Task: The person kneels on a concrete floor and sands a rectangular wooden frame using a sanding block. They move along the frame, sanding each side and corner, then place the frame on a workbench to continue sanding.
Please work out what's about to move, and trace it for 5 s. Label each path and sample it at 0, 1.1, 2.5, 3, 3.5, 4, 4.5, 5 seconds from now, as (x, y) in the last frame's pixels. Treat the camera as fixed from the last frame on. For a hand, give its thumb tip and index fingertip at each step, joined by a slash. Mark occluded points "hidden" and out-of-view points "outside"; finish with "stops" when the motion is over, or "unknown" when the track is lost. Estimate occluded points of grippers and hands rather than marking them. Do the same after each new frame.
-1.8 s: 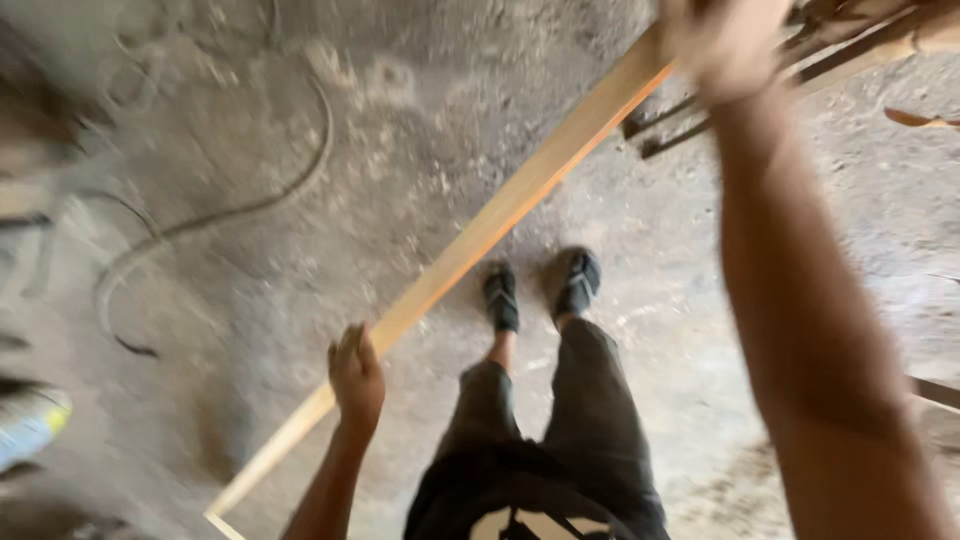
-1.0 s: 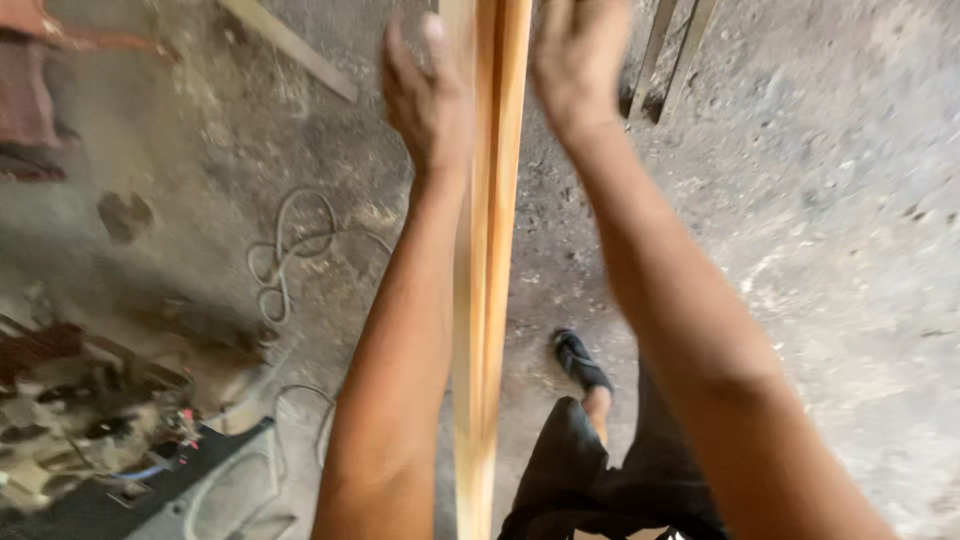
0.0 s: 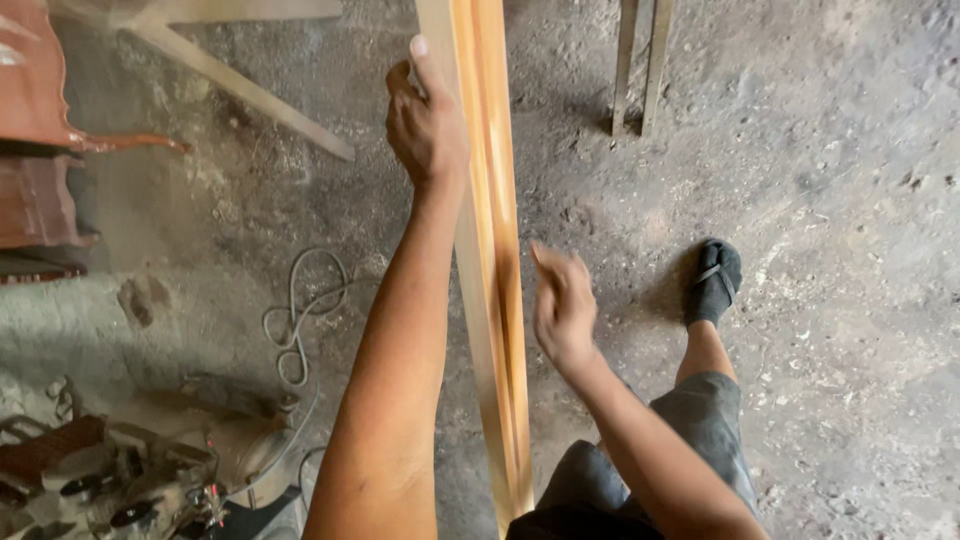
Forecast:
small folded piece of sandpaper: (546, 264) (506, 115) hidden (505, 232) (516, 226) (528, 219) outside outside
left hand: (415, 47)/(408, 57) (423, 60)/(405, 72) (427, 59)/(412, 77) (415, 55)/(413, 80) (418, 40)/(409, 66) (402, 36)/(394, 66) (448, 58)/(396, 29) (450, 61)/(374, 33)
right hand: (543, 285)/(534, 267) (491, 152)/(498, 165) (505, 225)/(509, 237) (500, 226)/(505, 238) outside (522, 212)/(528, 209) (812, 29)/outside outside

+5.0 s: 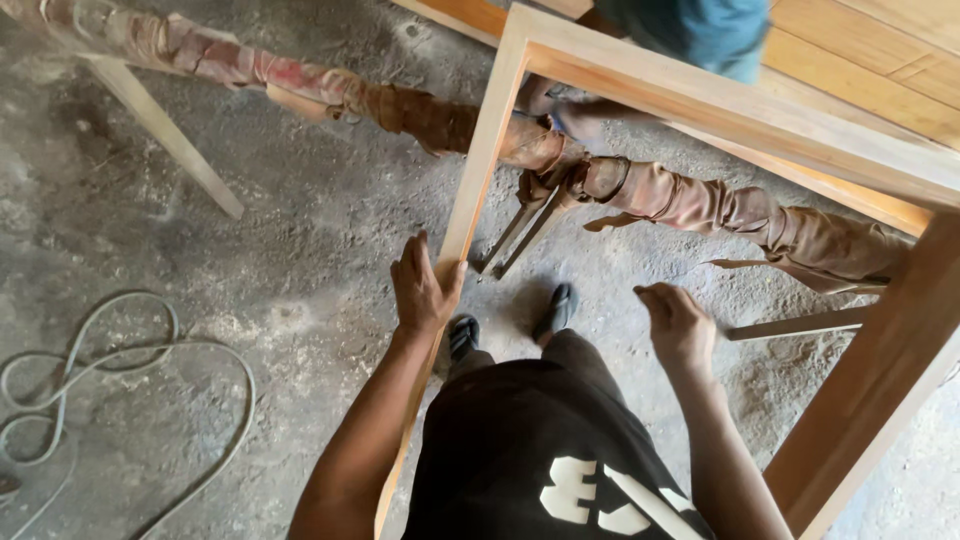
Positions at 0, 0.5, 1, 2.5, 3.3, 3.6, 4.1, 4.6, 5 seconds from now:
small folded piece of sandpaper: (648, 295) (676, 211) (613, 212) (642, 50) (623, 66) (591, 43) (577, 37) outside (499, 59)
left hand: (462, 267)/(421, 234) (467, 237)/(431, 213) (514, 253)/(467, 232) (508, 107)/(477, 101) (511, 114)/(476, 106) (508, 114)/(477, 105) (508, 112)/(479, 104) (507, 102)/(476, 89) (510, 115)/(478, 105)
right hand: (642, 296)/(649, 294) (666, 210)/(686, 215) (602, 209)/(604, 197) (627, 57)/(592, 40) (613, 71)/(581, 56) (581, 79)/(554, 60) (559, 57)/(547, 34) (529, 25)/outside (514, 44)/(505, 37)

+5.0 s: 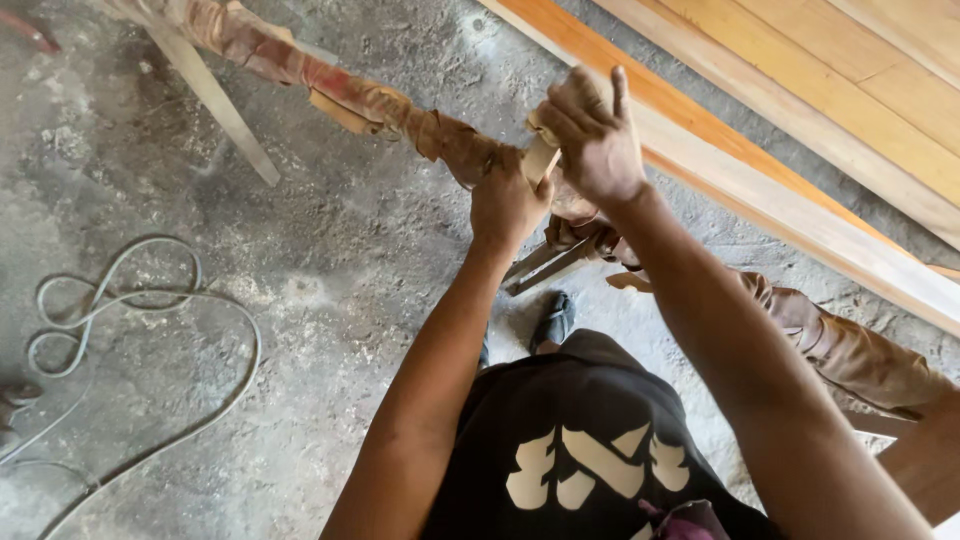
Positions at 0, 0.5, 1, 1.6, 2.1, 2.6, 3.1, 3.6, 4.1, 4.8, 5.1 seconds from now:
small folded piece of sandpaper: (546, 127) (716, 162) (611, 153) (927, 312) (873, 388) outside outside (867, 280) (936, 292) outside outside
left hand: (548, 180)/(516, 162) (546, 176)/(515, 162) (547, 189)/(528, 168) (544, 172)/(517, 161) (527, 173)/(490, 137) (944, 218)/outside (945, 214)/(925, 166) (943, 211)/(910, 170) (948, 213)/(919, 173) (950, 216)/(923, 179) (955, 209)/(924, 173)
right hand: (565, 116)/(557, 107) (720, 161)/(715, 149) (652, 145)/(643, 133) (886, 288)/(868, 280) (866, 398)/(901, 379) outside (932, 344)/outside (867, 316)/(912, 284) (904, 311)/(941, 283) outside outside

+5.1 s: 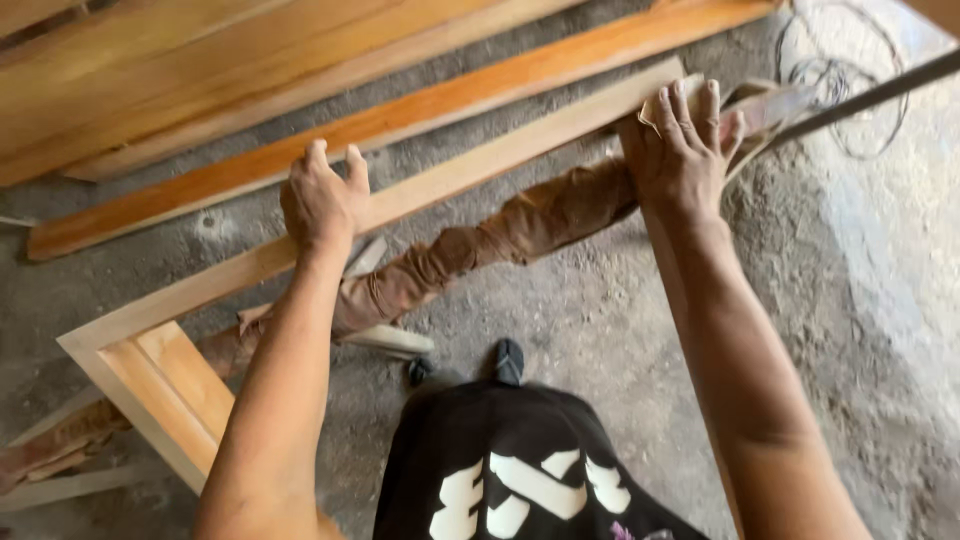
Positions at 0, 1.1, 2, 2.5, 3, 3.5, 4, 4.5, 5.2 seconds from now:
small folded piece of sandpaper: (667, 105) (614, 85) (644, 116) (733, 324) (530, 346) (553, 359) (603, 217) (642, 174) (619, 130)
left hand: (352, 134)/(318, 130) (359, 140)/(325, 141) (361, 140)/(331, 141) (363, 134)/(336, 132) (349, 188)/(335, 171) (546, 354)/(581, 346) (605, 224)/(608, 222) (657, 160)/(656, 148) (628, 124)/(639, 148)
right hand: (653, 135)/(673, 97) (612, 114)/(602, 74) (646, 128)/(654, 110) (724, 321)/(740, 295) (543, 342)/(548, 336) (573, 352)/(578, 343) (702, 240)/(728, 214) (717, 221)/(710, 220) (719, 227)/(710, 227)

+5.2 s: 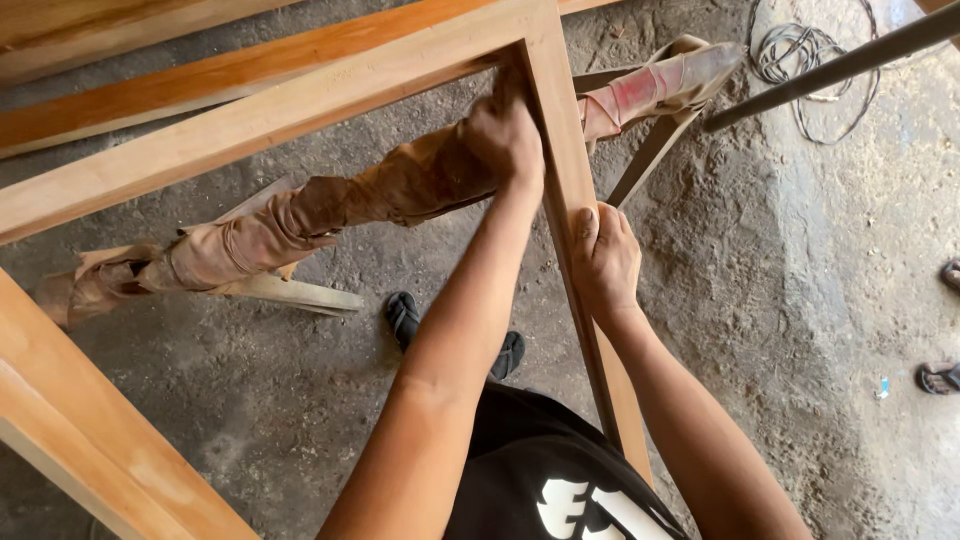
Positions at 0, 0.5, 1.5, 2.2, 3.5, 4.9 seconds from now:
small folded piece of sandpaper: (507, 84) (469, 142) (488, 95) (480, 99) (509, 83) (518, 78)
left hand: (515, 77)/(531, 108) (463, 162)/(466, 146) (355, 124)/outside (348, 107)/(336, 33) (349, 113)/(330, 55) (349, 114)/(330, 51)
right hand: (589, 208)/(590, 207) (591, 208)/(593, 207) (478, 95)/(487, 78) (489, 54)/(492, 54) (493, 73)/(493, 91) (498, 75)/(494, 94)

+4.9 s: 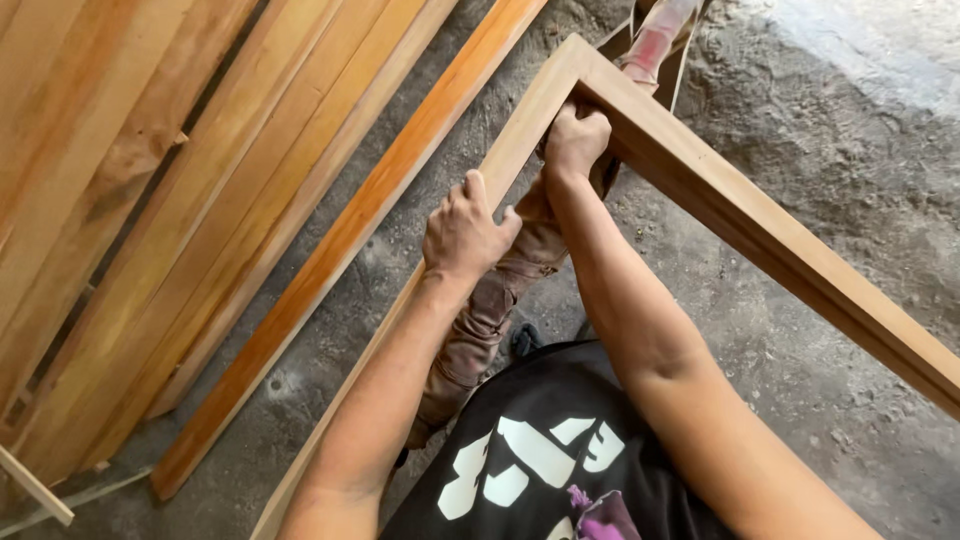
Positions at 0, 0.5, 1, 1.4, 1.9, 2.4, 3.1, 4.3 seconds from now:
small folded piece of sandpaper: (579, 108) (566, 137) (572, 125) (578, 114) (594, 95) (531, 144) (557, 143) (571, 125)
right hand: (564, 117)/(566, 132) (560, 103)/(564, 104) (567, 101)/(573, 102) (562, 112)/(565, 130) (575, 89)/(587, 100) (527, 133)/(547, 140) (566, 177)/(566, 148) (561, 155)/(558, 122)

